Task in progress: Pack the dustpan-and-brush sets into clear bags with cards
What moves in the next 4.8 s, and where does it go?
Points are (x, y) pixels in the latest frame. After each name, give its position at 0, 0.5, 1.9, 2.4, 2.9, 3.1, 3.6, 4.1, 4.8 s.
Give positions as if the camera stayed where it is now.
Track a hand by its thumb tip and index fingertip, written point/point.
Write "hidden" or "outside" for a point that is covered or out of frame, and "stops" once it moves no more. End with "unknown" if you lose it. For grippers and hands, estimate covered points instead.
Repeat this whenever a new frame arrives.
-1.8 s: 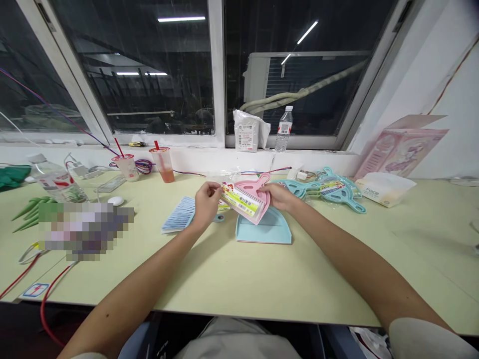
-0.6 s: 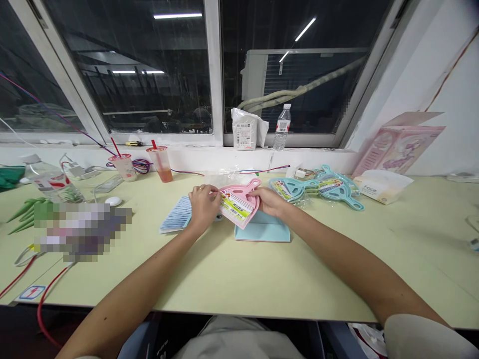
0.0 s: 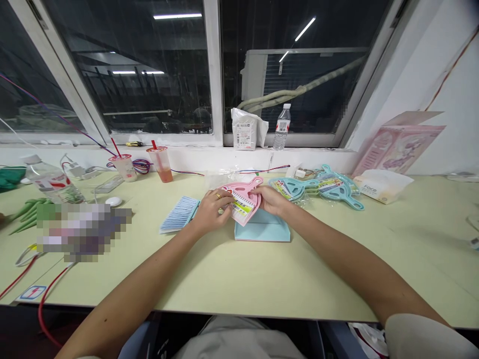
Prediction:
pink dustpan-and-brush set: (243, 200) (243, 200) (198, 174) (199, 177) (207, 181) (209, 181) (215, 182) (220, 184) (225, 183)
yellow-green label card: (241, 206) (240, 206) (191, 174) (192, 177) (199, 181) (202, 182) (207, 183) (212, 185) (218, 185)
clear plastic bag: hidden hidden (231, 183) (232, 180) (245, 173) (240, 174) (233, 178) (231, 181) (230, 181)
left hand: (229, 206)/(237, 203) (226, 204)/(234, 199) (184, 179)/(184, 173) (183, 181)/(184, 175) (192, 185)/(193, 180) (194, 186)/(197, 180) (199, 187)/(203, 181) (202, 188)/(207, 184) (206, 189)/(211, 187)
right hand: (249, 194)/(248, 190) (249, 194)/(248, 189) (241, 177)/(243, 174) (238, 169)/(240, 168) (263, 168)/(265, 167) (258, 169)/(260, 168) (250, 175)/(253, 173) (246, 178)/(247, 175) (248, 174)/(246, 174)

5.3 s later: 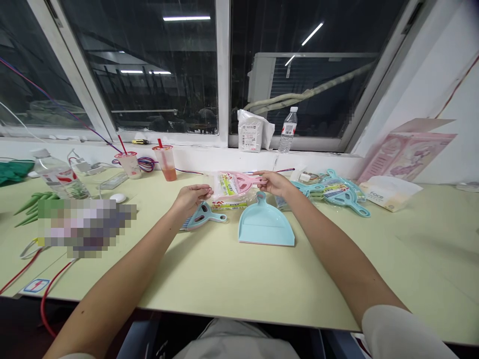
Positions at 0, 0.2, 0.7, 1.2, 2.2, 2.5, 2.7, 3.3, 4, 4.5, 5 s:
pink dustpan-and-brush set: (237, 183) (239, 181) (226, 185) (240, 208) (240, 216) (238, 216) (239, 213) (240, 207) (244, 206) (255, 209) (260, 210)
yellow-green label card: (229, 184) (231, 181) (215, 183) (236, 200) (237, 207) (235, 206) (237, 204) (238, 198) (242, 197) (250, 200) (253, 202)
clear plastic bag: (231, 184) (229, 184) (218, 185) (236, 202) (238, 207) (236, 207) (238, 206) (239, 201) (241, 200) (250, 203) (253, 205)
left hand: (210, 191)/(209, 187) (201, 180)/(201, 180) (206, 184)/(203, 183) (223, 191)/(222, 190) (221, 191)/(220, 196) (219, 191)/(219, 189) (220, 188)/(221, 187) (217, 189)/(219, 188) (220, 192)/(221, 190) (221, 200)/(226, 198) (224, 206)/(228, 202)
right hand: (262, 183)/(254, 173) (264, 184)/(253, 175) (246, 189)/(246, 182) (250, 188)/(249, 182) (252, 186)/(251, 189) (251, 191)/(249, 185) (253, 193)/(253, 190) (258, 196)/(259, 192) (255, 190)/(267, 192) (262, 191)/(274, 190) (264, 190)/(276, 188)

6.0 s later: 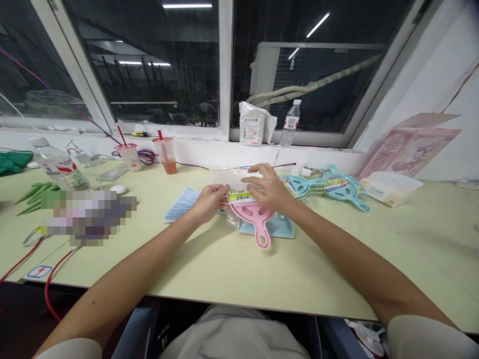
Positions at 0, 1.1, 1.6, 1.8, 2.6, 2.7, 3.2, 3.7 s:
pink dustpan-and-brush set: (251, 209) (254, 216) (249, 207) (248, 206) (243, 198) stops
yellow-green label card: (242, 197) (244, 201) (245, 196) (245, 196) (241, 188) stops
clear plastic bag: (245, 201) (248, 205) (245, 199) (245, 199) (243, 194) stops
left hand: (233, 186)/(236, 191) (236, 189)/(236, 196) (230, 183)/(225, 194) (228, 183)/(224, 193) (222, 180)/(222, 186) stops
right hand: (250, 188)/(243, 184) (246, 193)/(238, 196) (255, 186)/(249, 193) (258, 183)/(253, 191) (268, 172)/(270, 181) (269, 171)/(271, 179) (263, 174)/(270, 183) (266, 169)/(276, 179)

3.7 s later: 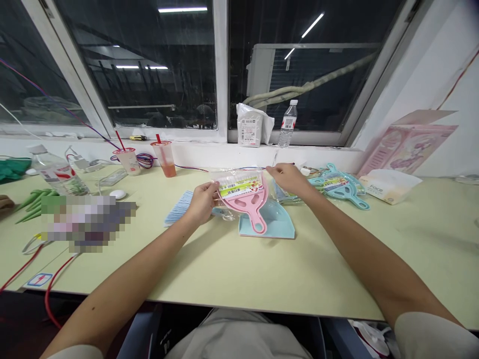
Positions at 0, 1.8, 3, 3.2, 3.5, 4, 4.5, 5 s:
pink dustpan-and-brush set: (242, 195) (314, 225) (319, 223) stops
yellow-green label card: (239, 186) (307, 227) (310, 234) (310, 234) (310, 234) hidden hidden hidden
clear plastic bag: (242, 191) (315, 229) (310, 239) stops
light blue dustpan: (269, 220) (269, 220) (268, 193) (278, 192) (267, 203) (270, 222) (265, 216) (266, 214)
light blue hand brush: (181, 208) (181, 208) (198, 204) (199, 207) (219, 211) (264, 216) (263, 210) (264, 209)
left hand: (222, 181)/(222, 186) (246, 219)/(248, 223) (220, 201)/(219, 204) (219, 191)/(218, 190) (234, 176)/(225, 182) (263, 182)/(256, 181) (256, 193)/(250, 200) (243, 187)/(241, 194)
right hand: (264, 169)/(275, 179) (324, 213)/(314, 206) (279, 188)/(278, 190) (279, 188)/(277, 189) (274, 187)/(271, 188) (267, 192)/(258, 196) (263, 196)/(258, 194) (267, 193)/(263, 193)

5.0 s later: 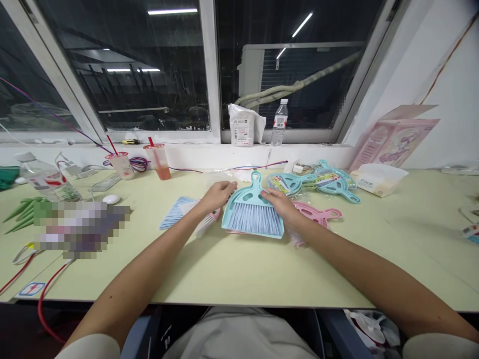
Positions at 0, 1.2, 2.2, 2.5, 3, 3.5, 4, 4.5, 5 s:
yellow-green label card: hidden (222, 200) (223, 200) (223, 194) (225, 196) (248, 183) (256, 211) (260, 219) (259, 217)
left hand: (237, 187)/(235, 194) (209, 208)/(206, 207) (208, 197)/(209, 194) (208, 192)/(209, 194) (209, 194)/(210, 196) (228, 185)/(227, 189) (236, 202)/(238, 207) (239, 205)/(240, 212) (238, 206)/(235, 213)
right hand: (259, 192)/(256, 193) (266, 189)/(264, 186) (264, 192)/(261, 190) (263, 192)/(261, 191) (263, 193)/(261, 192) stops

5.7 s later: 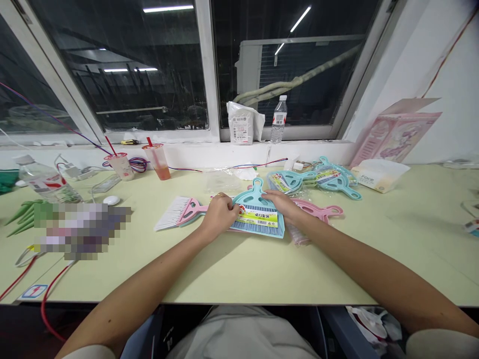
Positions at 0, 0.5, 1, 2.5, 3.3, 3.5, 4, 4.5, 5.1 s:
light blue dustpan: (257, 213) (257, 213) (258, 213) (205, 174) (189, 176) (190, 177) (198, 179) (206, 183) (205, 182)
light blue hand brush: (257, 203) (257, 203) (258, 202) (209, 172) (194, 174) (194, 175) (202, 178) (211, 181) (211, 180)
yellow-green label card: (257, 217) (258, 218) (262, 216) (201, 174) (186, 176) (187, 177) (191, 180) (200, 183) (199, 183)
clear plastic bag: (223, 182) (223, 182) (223, 182) (223, 182) (223, 182) (218, 180) (233, 167) (231, 173) (228, 179)
left hand: (237, 205)/(230, 214) (240, 206)/(239, 210) (255, 228)/(260, 222) (192, 175)/(196, 168) (174, 175)/(176, 169) (175, 177)/(177, 171) (180, 178)/(182, 172) (188, 181)/(193, 175) (189, 182)/(193, 175)
right hand: (259, 198)/(259, 195) (260, 197)/(260, 193) (260, 197)/(261, 194) (244, 170)/(242, 174) (226, 179)/(232, 174) (226, 180)/(231, 172) (258, 164)/(257, 159) (258, 169)/(259, 164) (254, 172)/(254, 169)

